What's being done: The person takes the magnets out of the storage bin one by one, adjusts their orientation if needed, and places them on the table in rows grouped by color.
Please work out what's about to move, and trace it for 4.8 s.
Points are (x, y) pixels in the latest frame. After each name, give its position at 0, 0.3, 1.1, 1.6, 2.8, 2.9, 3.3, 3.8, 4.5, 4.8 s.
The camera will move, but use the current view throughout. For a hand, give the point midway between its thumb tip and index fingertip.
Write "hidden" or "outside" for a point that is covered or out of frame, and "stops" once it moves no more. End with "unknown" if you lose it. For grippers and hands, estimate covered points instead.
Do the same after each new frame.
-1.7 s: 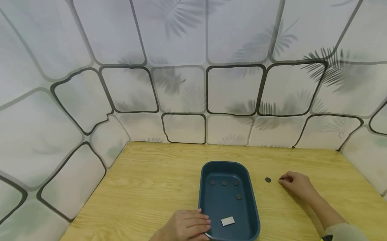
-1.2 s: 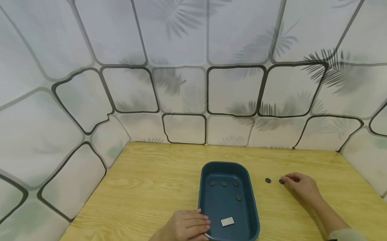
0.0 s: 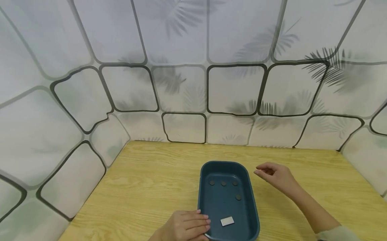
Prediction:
right hand: (255, 170) (247, 171) (231, 176) (212, 172) (211, 185) (211, 185) (212, 184) (212, 183) (209, 179) (211, 179)

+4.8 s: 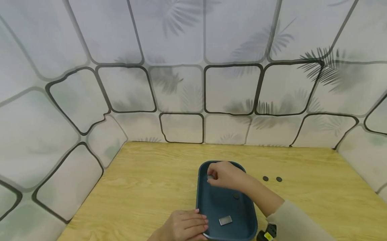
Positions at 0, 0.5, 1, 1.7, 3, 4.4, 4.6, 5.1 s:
dark round magnet: (210, 177) (222, 174) (246, 167) (279, 166) (292, 177) stops
right hand: (209, 179) (220, 177) (244, 170) (277, 169) (291, 177) (292, 175) (289, 175) (280, 170)

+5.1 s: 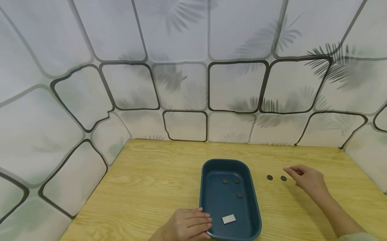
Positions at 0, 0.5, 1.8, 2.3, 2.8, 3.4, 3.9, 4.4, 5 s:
right hand: (285, 169) (274, 164) (243, 176) (239, 182) (226, 178) (223, 177) (223, 181) (222, 181) (220, 176)

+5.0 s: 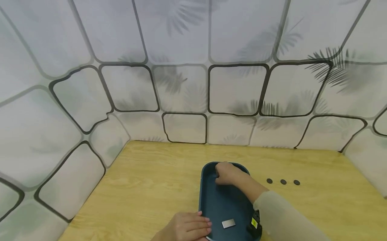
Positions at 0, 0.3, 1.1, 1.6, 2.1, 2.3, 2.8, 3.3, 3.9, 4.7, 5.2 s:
dark round magnet: hidden hidden (237, 180) (260, 182) (282, 184) (282, 185) (278, 191) (275, 193) stops
right hand: (220, 179) (222, 174) (234, 182) (257, 184) (278, 186) (279, 187) (275, 192) (272, 194) (270, 193) (272, 192) (270, 190)

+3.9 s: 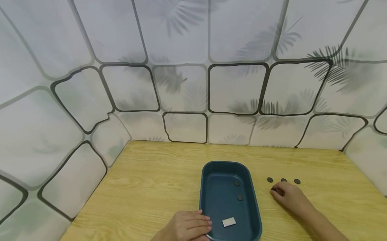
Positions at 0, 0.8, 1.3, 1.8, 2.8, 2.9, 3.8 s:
right hand: (271, 191) (272, 189) (270, 187) (264, 188) (248, 191) (245, 192) (238, 194)

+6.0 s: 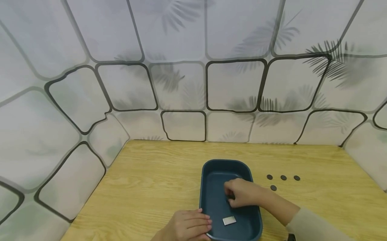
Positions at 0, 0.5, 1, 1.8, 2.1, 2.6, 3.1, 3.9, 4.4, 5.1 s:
dark round magnet: hidden (230, 195) (235, 187) (263, 179) (278, 177) (292, 178) (290, 183) (288, 188) stops
right hand: (228, 197) (228, 196) (233, 189) (260, 180) (274, 177) (290, 180) (288, 185) (285, 189) (286, 188) (284, 184)

